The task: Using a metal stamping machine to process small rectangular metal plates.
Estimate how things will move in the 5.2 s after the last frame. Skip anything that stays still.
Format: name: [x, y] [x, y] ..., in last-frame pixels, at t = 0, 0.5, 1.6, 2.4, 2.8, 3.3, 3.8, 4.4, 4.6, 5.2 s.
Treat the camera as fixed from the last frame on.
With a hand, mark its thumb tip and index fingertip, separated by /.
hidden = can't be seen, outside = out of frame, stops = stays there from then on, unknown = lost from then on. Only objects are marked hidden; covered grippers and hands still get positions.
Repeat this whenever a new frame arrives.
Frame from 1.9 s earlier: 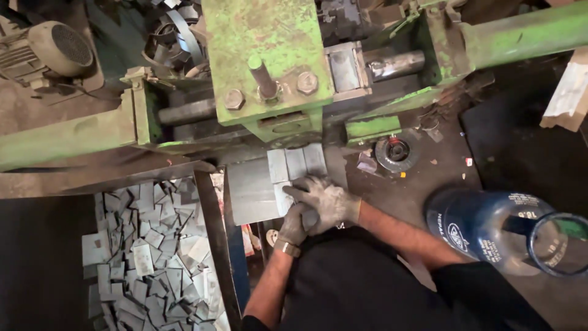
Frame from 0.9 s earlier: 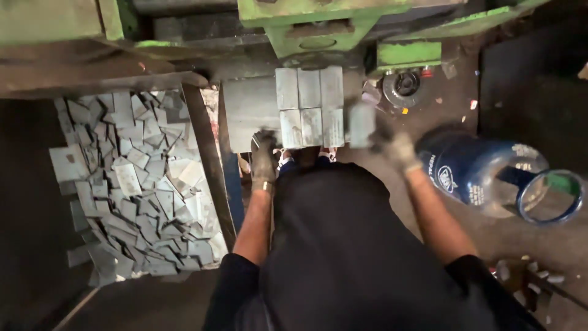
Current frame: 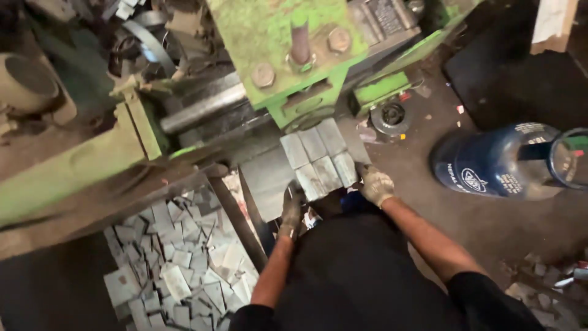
small rectangular metal plate: hidden [355, 27] [349, 174] [323, 176] stops
small rectangular metal plate: hidden hidden hidden hidden hidden hidden hidden [375, 44] [371, 125] [304, 186]
left hand: [301, 195]/[295, 183] [298, 194]/[293, 186] [291, 181]/[297, 177] [301, 190]/[291, 178] [298, 192]/[292, 185] [293, 200]/[285, 188] [293, 195]/[288, 186] [293, 198]/[288, 188] [294, 193]/[292, 189] [298, 198]/[289, 186]
right hand: [355, 185]/[357, 163] [355, 39]/[369, 25] [367, 184]/[365, 166] [325, 196]/[331, 166] [348, 161]/[358, 150] [350, 51]/[355, 43] [332, 49]/[352, 31] [377, 52]/[384, 42] [381, 132]/[381, 124] [315, 190]/[314, 179]

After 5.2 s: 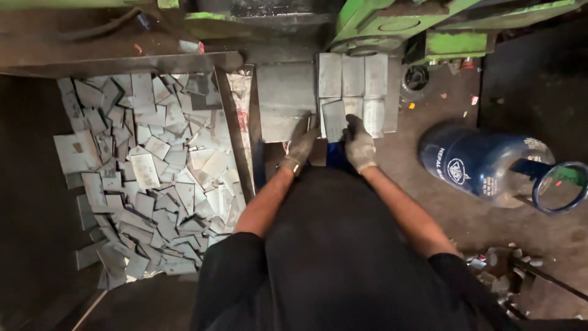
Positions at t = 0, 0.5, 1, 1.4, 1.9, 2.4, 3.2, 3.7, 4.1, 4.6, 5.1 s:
small rectangular metal plate: [374, 118] [374, 118] [374, 118] [374, 118] [427, 84] [513, 30] outside outside stops
small rectangular metal plate: [354, 110] [354, 110] [354, 110] [354, 110] [421, 78] [531, 25] outside outside stops
small rectangular metal plate: [334, 120] [325, 112] [323, 112] [335, 114] [421, 113] outside outside outside stops
left hand: [319, 131]/[311, 113] [316, 125]/[306, 108] [315, 126]/[304, 107] [317, 121]/[309, 105] [381, 143]/[390, 126] [412, 110]/[412, 96] [382, 122]/[383, 110] [376, 122]/[375, 110] [370, 123]/[370, 112] [370, 118]/[371, 108] [362, 116]/[364, 109]
right hand: [345, 130]/[348, 118] [338, 136]/[338, 106] [337, 130]/[333, 104] [338, 133]/[341, 104] [379, 155]/[397, 96] [515, 64]/outside [515, 1]/outside outside outside outside outside

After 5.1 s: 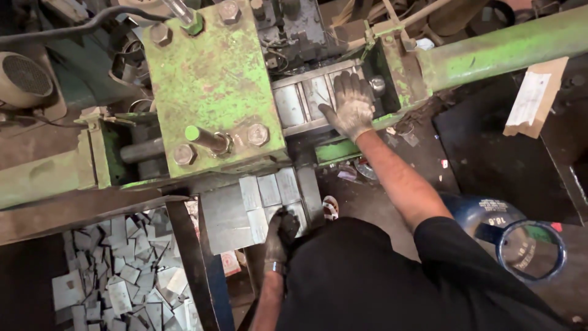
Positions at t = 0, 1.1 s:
left hand: [277, 217]/[282, 209] [251, 222]/[259, 220]
right hand: [320, 108]/[339, 76] [345, 160]/[348, 152]

